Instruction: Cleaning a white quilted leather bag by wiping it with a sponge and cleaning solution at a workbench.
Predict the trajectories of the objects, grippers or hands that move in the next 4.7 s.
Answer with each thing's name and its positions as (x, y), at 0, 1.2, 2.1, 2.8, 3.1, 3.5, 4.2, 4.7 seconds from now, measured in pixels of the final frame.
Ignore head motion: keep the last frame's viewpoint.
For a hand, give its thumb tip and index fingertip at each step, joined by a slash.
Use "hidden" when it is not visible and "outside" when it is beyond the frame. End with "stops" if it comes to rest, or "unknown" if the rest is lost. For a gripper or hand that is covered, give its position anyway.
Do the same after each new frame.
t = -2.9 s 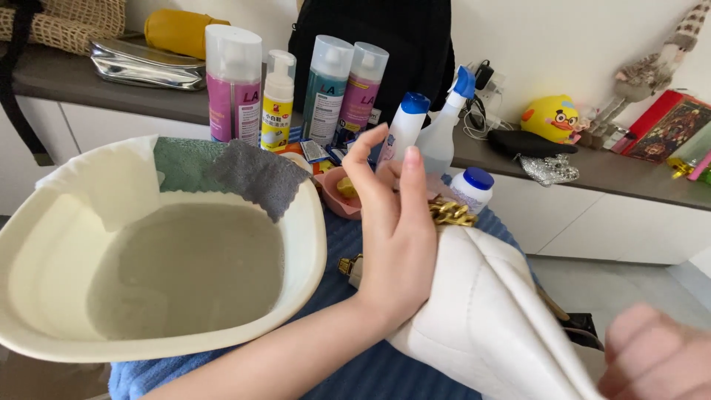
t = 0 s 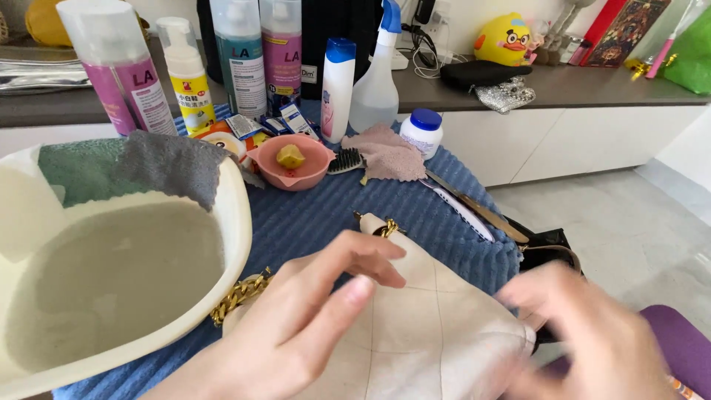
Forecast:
white quilted leather bag with gold chain: (405, 322) hidden (445, 226) (415, 213) (390, 225) (392, 227) (378, 241) (379, 233)
left hand: (363, 279)/(400, 257) (337, 263)/(364, 249) (475, 288)/(504, 278) (451, 248)/(499, 223) (430, 269)/(477, 248) (398, 281)/(448, 257) (377, 260)/(381, 255) (406, 291)/(453, 269)

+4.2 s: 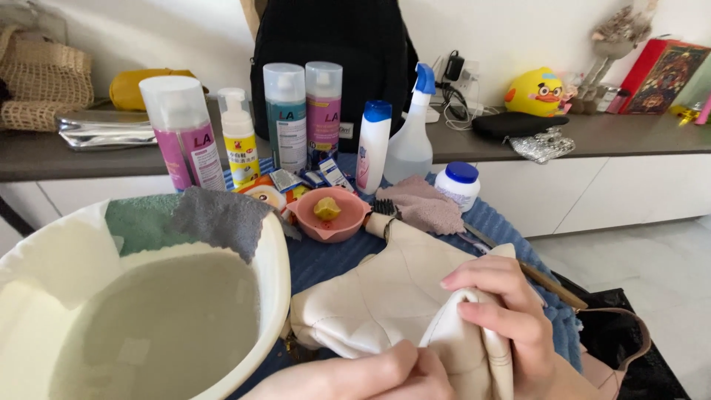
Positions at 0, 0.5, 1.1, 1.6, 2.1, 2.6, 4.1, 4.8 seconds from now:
white quilted leather bag with gold chain: (405, 306) (407, 296) (466, 292) (435, 302) (440, 305) (450, 312) (440, 305) (431, 309)
left hand: (405, 327)/(409, 320) (436, 368)/(489, 345) (429, 331)/(462, 300) (442, 368)/(467, 350) outside/(442, 341) (424, 324)/(348, 196) (428, 328)/(457, 304) (432, 378)/(473, 352)
right hand: (463, 340)/(466, 310) (509, 317)/(505, 293) (524, 325)/(597, 269) (480, 348)/(546, 306) (473, 377)/(543, 314) (449, 360)/(540, 321) (510, 311)/(529, 321) (505, 332)/(538, 312)

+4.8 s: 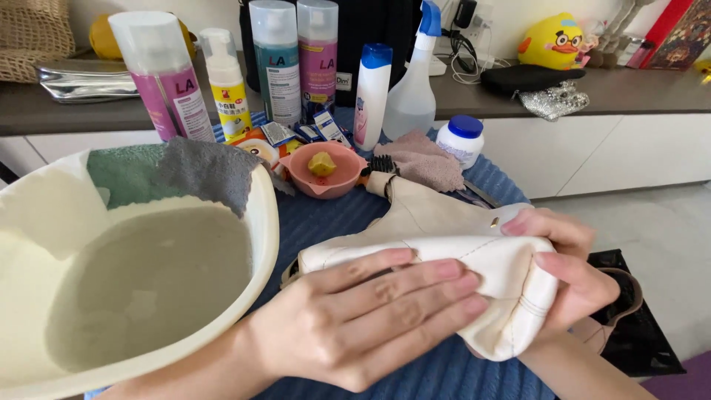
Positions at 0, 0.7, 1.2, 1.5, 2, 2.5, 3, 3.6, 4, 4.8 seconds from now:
white quilted leather bag with gold chain: (433, 258) (448, 272) (475, 287) (465, 277) (448, 278) (435, 287) (441, 280) (473, 268) (465, 264) (498, 262)
left hand: (431, 324)/(477, 300) (450, 347)/(506, 298) (424, 321)/(458, 284) (438, 324)/(465, 302) (445, 327)/(480, 316) (436, 349)/(508, 349) (393, 363)/(444, 341) (373, 359)/(400, 302) (439, 360)/(471, 345) (381, 289)/(473, 323)
right hand: (510, 282)/(548, 263) (526, 287)/(564, 270) (493, 334)/(597, 270) (497, 323)/(587, 248) (468, 341)/(534, 266) (519, 337)/(527, 288) (547, 332)/(515, 275) (523, 304)/(603, 221) (520, 320)/(599, 238) (567, 306)/(653, 219)

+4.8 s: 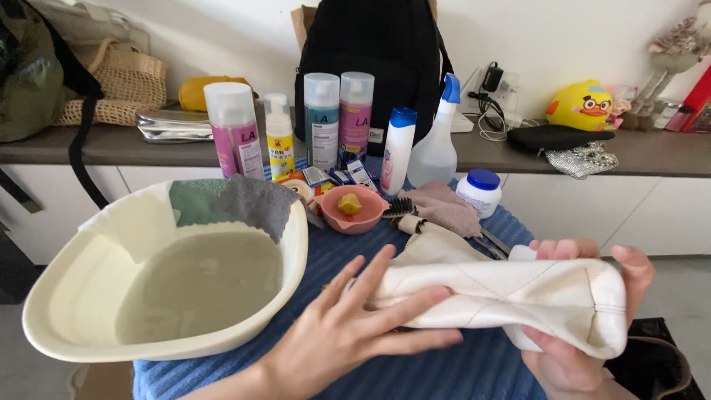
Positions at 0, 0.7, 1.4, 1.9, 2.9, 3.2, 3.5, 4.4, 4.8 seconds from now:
white quilted leather bag with gold chain: (483, 287) (470, 291) (450, 308) (429, 321) (420, 319) (429, 319) (416, 320) (423, 319) (420, 327)
left hand: (383, 303)/(457, 336) (431, 298)/(503, 333) (439, 338)/(451, 294) (369, 361)/(387, 334) (358, 365)/(378, 339) (361, 360)/(378, 339) (354, 355)/(371, 336) (352, 356)/(368, 336) (351, 363)/(368, 340)
right hand: (544, 332)/(618, 259) (522, 340)/(603, 269) outside/(530, 302) outside/(426, 361) outside/(460, 360) (534, 257)/(517, 268) (422, 363)/(440, 322) (398, 392)/(376, 309) (407, 337)/(384, 288)

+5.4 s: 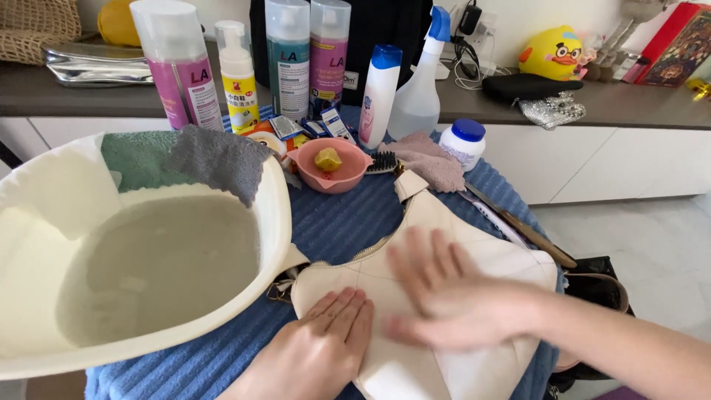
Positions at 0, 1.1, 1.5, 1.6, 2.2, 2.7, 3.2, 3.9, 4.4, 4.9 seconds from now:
white quilted leather bag with gold chain: (428, 298) (427, 305) (414, 301) (411, 299) (411, 303) (411, 297) (408, 299) (408, 294) (462, 306) (601, 256)
left hand: (348, 333)/(365, 304) (343, 349)/(371, 313) (433, 369)/(458, 338) (455, 379)/(449, 335) (397, 374)/(402, 334) (382, 353)/(393, 332) (396, 370)/(388, 328) (362, 380)/(392, 313) outside/(456, 302) (504, 268)/(450, 233)
right hand: (382, 317)/(394, 246) (542, 261)/(514, 282) (492, 317)/(460, 286) (470, 366)/(433, 305) (470, 288)/(469, 242) outside/(408, 347) (413, 361)/(426, 273) outside/(404, 328) (544, 356)/(543, 316) outside/(619, 181)

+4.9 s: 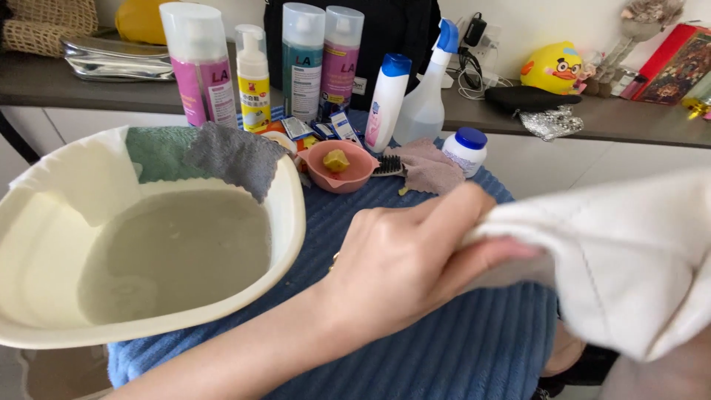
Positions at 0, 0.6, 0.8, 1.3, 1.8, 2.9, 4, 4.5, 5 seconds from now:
white quilted leather bag with gold chain: (605, 250) (474, 192) (465, 197) (470, 254) (430, 287) (403, 277) (415, 275) (421, 280) (423, 294)
left hand: (521, 258)/(470, 227) (414, 173)/(380, 213) (407, 188)/(388, 218) (380, 287)/(382, 253) (381, 344)/(377, 339) (395, 328)/(334, 274) (299, 320)/(332, 270) (334, 334)/(362, 299) unknown
right hand: outside/(620, 187) (548, 235)/(556, 175) (554, 216)/(555, 201) (550, 149)/(549, 147) (447, 204)/(440, 175) (450, 246)/(447, 221) (367, 306)/(380, 234) (424, 345)/(373, 306) (534, 325)/(544, 276)

